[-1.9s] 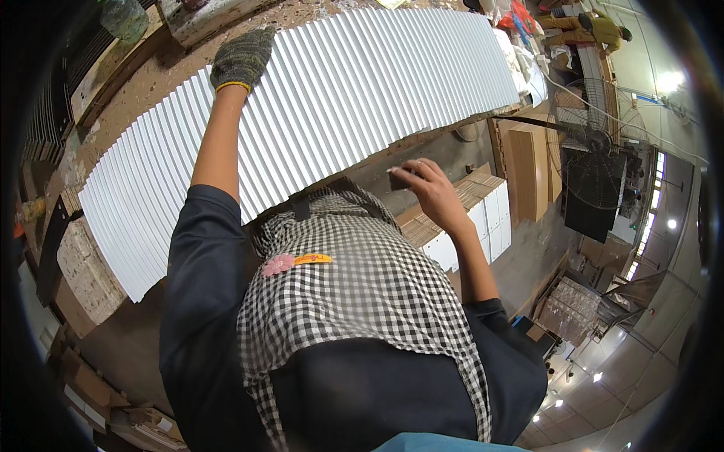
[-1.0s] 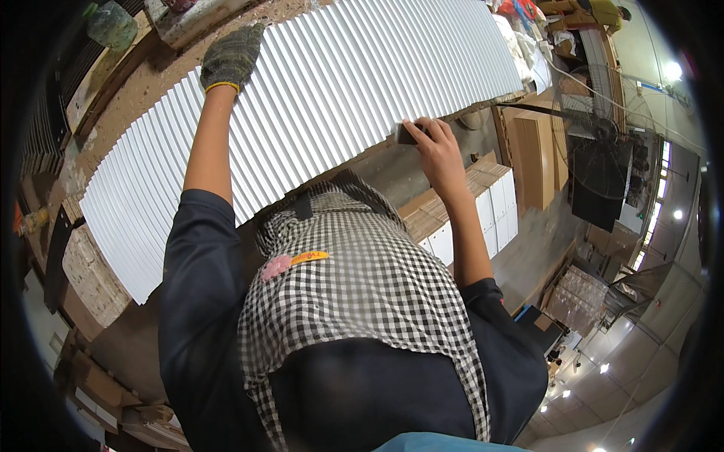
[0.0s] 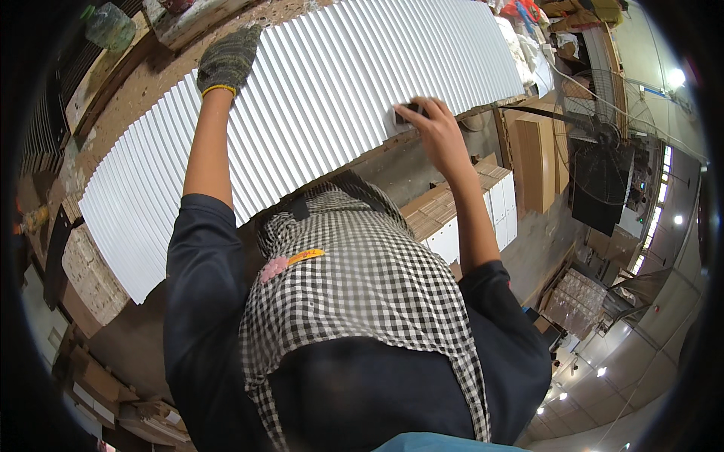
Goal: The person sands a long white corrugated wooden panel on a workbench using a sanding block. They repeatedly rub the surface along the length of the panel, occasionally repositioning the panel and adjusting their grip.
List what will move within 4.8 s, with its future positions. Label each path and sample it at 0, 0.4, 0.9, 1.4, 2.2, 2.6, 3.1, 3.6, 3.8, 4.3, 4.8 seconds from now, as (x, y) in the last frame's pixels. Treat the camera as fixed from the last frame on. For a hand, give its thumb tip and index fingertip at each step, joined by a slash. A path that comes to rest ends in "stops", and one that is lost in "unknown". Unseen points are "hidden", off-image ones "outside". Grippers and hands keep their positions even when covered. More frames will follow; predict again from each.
dark sanding block with white pad: (406, 113) (402, 101) (392, 54) (422, 137) (413, 141) (407, 140) (371, 155) (387, 155) (369, 123) (313, 27) (353, 93)
right hand: (423, 124)/(400, 105) (418, 110)/(395, 92) (405, 64)/(388, 44) (438, 145)/(418, 126) (425, 154)/(415, 131) (422, 153)/(411, 131) (389, 165)/(375, 143) (403, 163)/(383, 143) (381, 136)/(358, 122) (326, 32)/(301, 23) (374, 99)/(339, 90)

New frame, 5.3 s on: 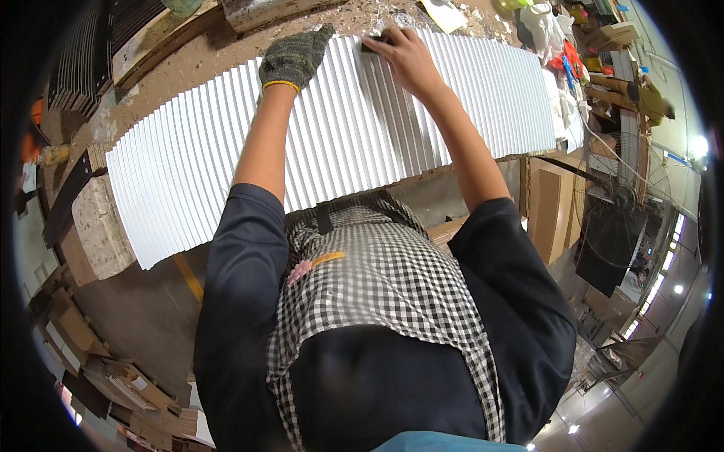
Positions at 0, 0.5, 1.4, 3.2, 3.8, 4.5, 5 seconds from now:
dark sanding block with white pad: (374, 44) (364, 18) (377, 45) (420, 95) (385, 106) (412, 50) (422, 1)
left hand: (325, 40)/(315, 35) (322, 34)/(311, 31) (325, 32)/(313, 25) (403, 118)/(398, 78) (383, 130)/(362, 98) (407, 71)/(397, 35) (426, 15)/outside
right hand: (385, 51)/(364, 37) (376, 25)/(352, 8) (392, 55)/(368, 37) (416, 114)/(435, 77) outside (469, 0)/(467, 2) (485, 9)/(480, 8)

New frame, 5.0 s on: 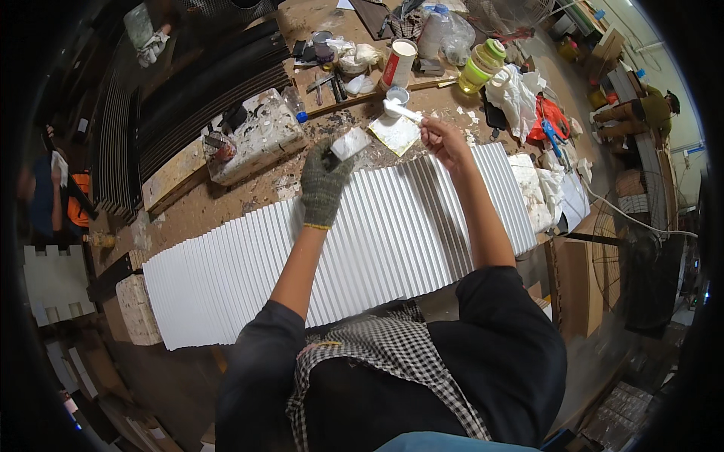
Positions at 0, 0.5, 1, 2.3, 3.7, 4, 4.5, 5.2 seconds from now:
dark sanding block with white pad: (348, 145) (353, 139) (360, 133) (355, 127) (272, 241) (293, 247) (285, 259) (283, 266)
flat white applicator stick: (404, 112) (380, 134) (383, 124) (395, 119) (395, 101) stops
left hand: (352, 160)/(334, 142) (357, 151)/(343, 135) (366, 145)/(348, 125) (360, 140)/(343, 126) (276, 260)/(255, 241) (292, 265)/(274, 244) (291, 278)/(269, 250) (284, 289)/(265, 263)
right hand: (424, 120)/(421, 120) (410, 147)/(405, 142) (403, 135)/(404, 132) (416, 130)/(415, 126) outside outside outside outside

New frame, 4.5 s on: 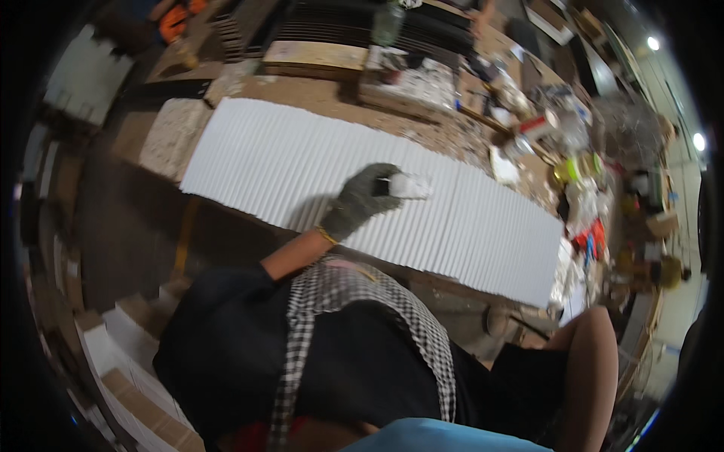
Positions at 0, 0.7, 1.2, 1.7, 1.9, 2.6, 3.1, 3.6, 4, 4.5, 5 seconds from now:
dark sanding block with white pad: (408, 186) (403, 191) (396, 187) (389, 187) (397, 189) (415, 185) (523, 174) (487, 279) (432, 299) (433, 290) (455, 304)
left hand: (401, 205)/(397, 171) (389, 209)/(384, 178) (388, 199)/(384, 169) (383, 203)/(378, 172) (389, 207)/(383, 174) (406, 201)/(401, 174) (321, 212)/(316, 195) (337, 189)/(344, 169) (338, 204)/(350, 177) stops
right hand: outside outside outside (507, 451)/(491, 449) (515, 440)/(503, 435) (419, 199)/(414, 180) (529, 180)/(516, 168) (495, 285)/(489, 266) (424, 295)/(444, 303) (424, 287)/(445, 294) (448, 299)/(462, 309)

